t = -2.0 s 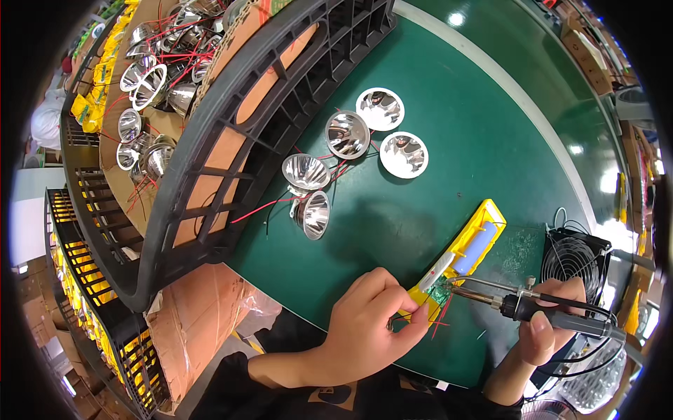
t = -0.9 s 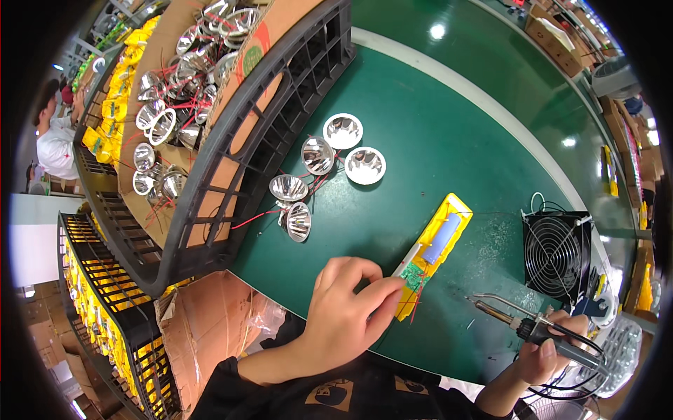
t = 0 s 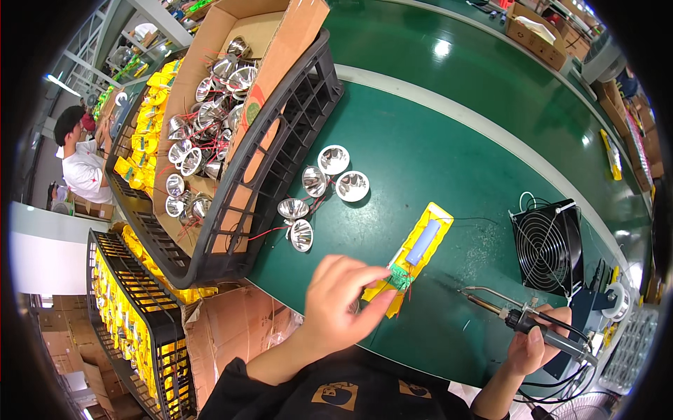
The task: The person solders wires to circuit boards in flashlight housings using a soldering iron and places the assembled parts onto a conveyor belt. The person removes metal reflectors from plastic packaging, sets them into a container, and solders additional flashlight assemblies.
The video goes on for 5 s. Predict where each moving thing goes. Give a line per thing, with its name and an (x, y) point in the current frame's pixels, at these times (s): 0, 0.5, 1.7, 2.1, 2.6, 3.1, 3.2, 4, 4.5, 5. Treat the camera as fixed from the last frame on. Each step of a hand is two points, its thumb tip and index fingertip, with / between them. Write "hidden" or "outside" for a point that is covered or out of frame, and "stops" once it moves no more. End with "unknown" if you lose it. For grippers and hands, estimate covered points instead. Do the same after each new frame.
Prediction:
soldering iron: (526, 322) (528, 309) (488, 289) (484, 288) (484, 290) (486, 291) (487, 292) (544, 349) (575, 366) (582, 364)
yellow flashlight housing: (414, 255) (416, 256) (415, 251) (414, 251) (415, 251) (416, 251) (416, 252) (418, 261) (432, 178) (480, 59)
left hand: (384, 289)/(385, 274) (392, 306)/(390, 299) (397, 304)/(385, 306) (397, 303)/(385, 307) (397, 303)/(385, 307) (396, 304)/(384, 308) (396, 304)/(384, 308) (391, 319)/(385, 272) (430, 233)/(417, 189) (480, 80)/(477, 55)
right hand: (533, 330)/(541, 318) (540, 312)/(547, 297) (493, 291)/(508, 277) (489, 292)/(505, 276) (488, 294)/(504, 277) (490, 295)/(508, 278) (492, 295)/(510, 279) (551, 362)/(561, 347) (582, 376)/(578, 367) (586, 376)/(587, 371)

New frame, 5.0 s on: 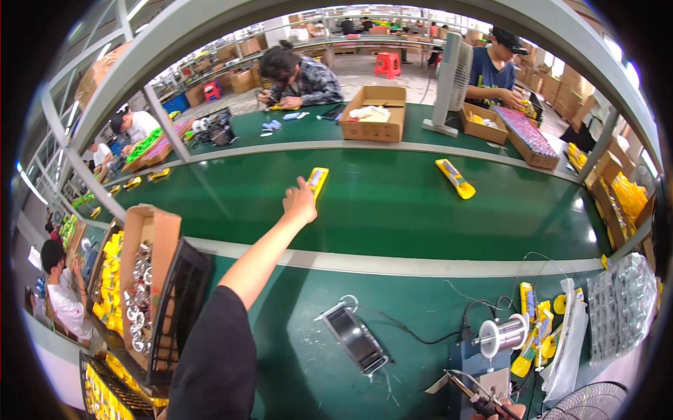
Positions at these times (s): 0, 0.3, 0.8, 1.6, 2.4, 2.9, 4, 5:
soldering iron: (486, 405) hidden hidden (414, 417) (362, 394) (347, 408) (316, 397) (322, 397)
yellow flashlight housing: (314, 184) (298, 183) stops
yellow flashlight housing: (455, 178) (455, 178) (414, 203) (259, 366) stops
metal reflector with wires: (195, 345) (195, 345) (195, 345) (195, 345) (197, 354) hidden (248, 406) (247, 403)
left hand: (316, 205)/(308, 183) (451, 212)/(452, 191) (390, 209)/(393, 209) (260, 395)/(260, 387) (203, 357)/(200, 354) (234, 388)/(234, 384) (269, 398)/(261, 397) (270, 397)/(259, 396)
right hand: (493, 415)/(504, 405) outside/(519, 415) (500, 412)/(512, 408) outside/(439, 411) (364, 400)/(380, 391) (348, 415)/(366, 403) (310, 402)/(332, 394) (316, 401)/(339, 396)

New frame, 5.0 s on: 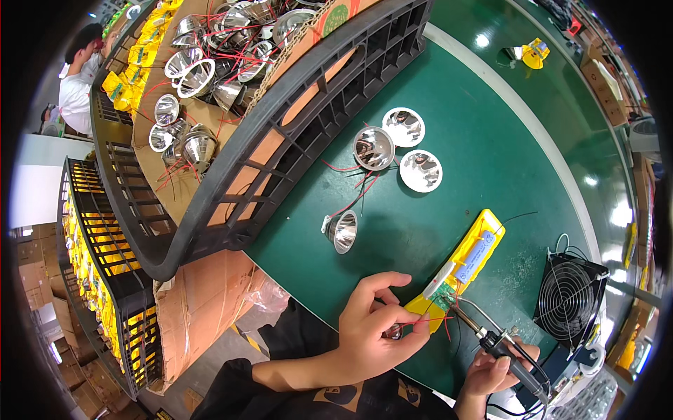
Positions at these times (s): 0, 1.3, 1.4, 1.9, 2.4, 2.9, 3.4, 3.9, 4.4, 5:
soldering iron: (496, 346) (494, 348) (495, 349) (501, 353) (505, 356) (510, 358) (507, 354) (497, 347) (494, 347) (497, 352)
metal reflector with wires: (392, 331) (392, 331) (391, 330) (390, 329) (386, 325) (381, 320) (376, 315) stops
left hand: (420, 319)/(414, 318) (418, 318)/(412, 318) (418, 318)/(412, 318) (416, 317)/(410, 317) (405, 318)/(410, 307) (402, 305)/(402, 300) (413, 319)/(412, 313) stops
right hand: (504, 357)/(510, 351) (506, 359)/(507, 351) (506, 360)/(506, 353) (507, 366)/(515, 355) (515, 372)/(517, 360) (519, 371)/(518, 362) (517, 370)/(517, 361) (509, 358)/(512, 346) (506, 358)/(511, 344) (511, 363)/(513, 352)

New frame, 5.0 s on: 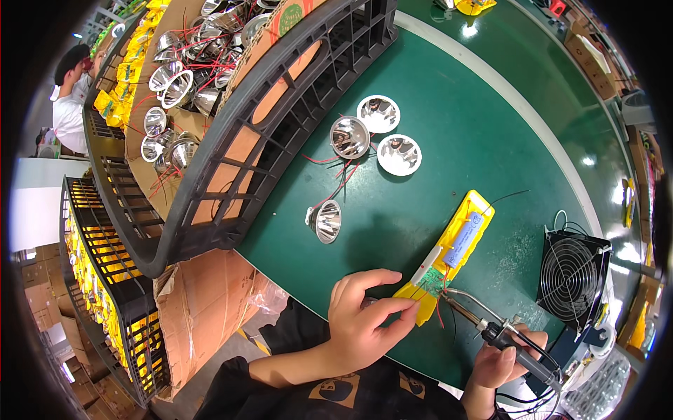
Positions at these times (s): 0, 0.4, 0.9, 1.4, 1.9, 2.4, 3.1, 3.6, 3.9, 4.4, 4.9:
soldering iron: (498, 337) (511, 340) (531, 355) (531, 358) (562, 399) (557, 381) hidden hidden hidden (557, 379) (559, 356)
yellow flashlight housing: (450, 253) (450, 253) (442, 260) (434, 241) (519, 85) (515, 41) stops
yellow flashlight housing: hidden hidden (631, 198) (631, 198) (631, 198) (631, 198) (619, 182) (613, 185) (580, 161) (442, 235) (456, 273)
metal reflector with wires: (369, 303) (373, 310) (377, 318) (375, 299) hidden hidden (494, 50) stops
metal reflector with wires: (326, 220) (326, 220) (326, 220) (326, 220) (326, 220) (326, 220) (326, 220) (326, 220) (326, 220) (326, 220) (335, 248)
left hand: (404, 307)/(404, 303) (403, 304)/(402, 299) (395, 322)/(396, 293) (402, 302)/(392, 265) (520, 120)/(516, 74) (615, 176)/(617, 156) (613, 188)/(606, 174) (604, 197)/(604, 169) (565, 146)/(572, 139) (459, 203)/(473, 212) (340, 196)/(328, 178)
right hand: (514, 349)/(516, 337) (521, 355)/(523, 344) (542, 371)/(545, 353) (523, 368)/(543, 360) (565, 408)/(563, 397) (554, 400)/(555, 394) (452, 375)/(458, 366) (518, 387)/(517, 384) (543, 380)/(540, 377) (553, 389)/(552, 380) (559, 374)/(561, 357)

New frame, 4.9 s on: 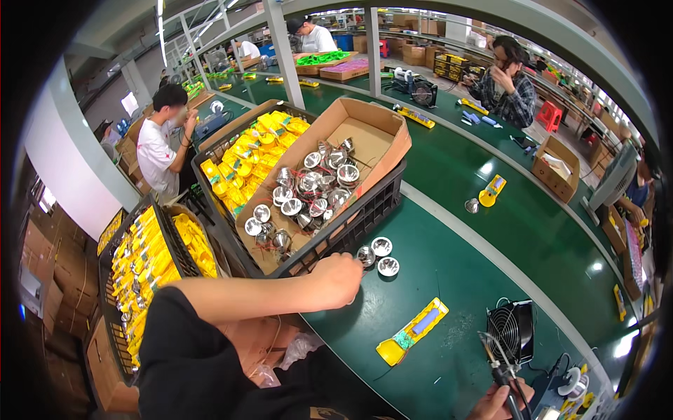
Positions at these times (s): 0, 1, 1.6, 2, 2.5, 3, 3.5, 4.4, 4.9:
soldering iron: (504, 378) (483, 377) (483, 378) (478, 387) (482, 398) (481, 392) (478, 381) (479, 357) (470, 365)
metal reflector with wires: (351, 308) (353, 335) (357, 348) (362, 345) (369, 340) (375, 335) (363, 332) hidden hidden
left hand: (355, 283)/(351, 274) (369, 331)/(367, 331) (374, 345)/(380, 341) (405, 343)/(408, 336) (416, 346)/(411, 335) (396, 348)/(395, 332) (383, 336)/(386, 332) (386, 350)/(387, 345) (390, 359)/(385, 355)
right hand: (505, 387)/(511, 383) (492, 382)/(496, 381) (491, 381)/(496, 383) (488, 390)/(491, 391) (493, 400)/(493, 401) (491, 396)/(492, 396) (486, 383)/(492, 382) (485, 359)/(499, 359) (470, 370)/(487, 368)

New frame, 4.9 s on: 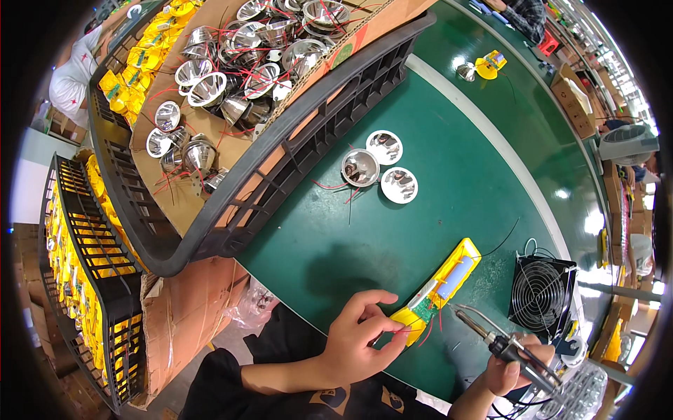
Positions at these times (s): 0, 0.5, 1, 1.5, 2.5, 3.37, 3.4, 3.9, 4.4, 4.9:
soldering iron: (507, 349) (499, 337) (447, 399) (427, 379) (430, 377) (472, 402) (473, 401) (477, 397) (434, 396) (437, 383)
right hand: (512, 364)/(522, 351) (513, 344)/(519, 332) (439, 409)/(459, 398) (407, 391)/(433, 396) (419, 390)/(438, 390) (468, 404)/(481, 411) (469, 405)/(480, 410) (480, 408)/(483, 404) (420, 407)/(441, 408) (420, 396)/(445, 395)

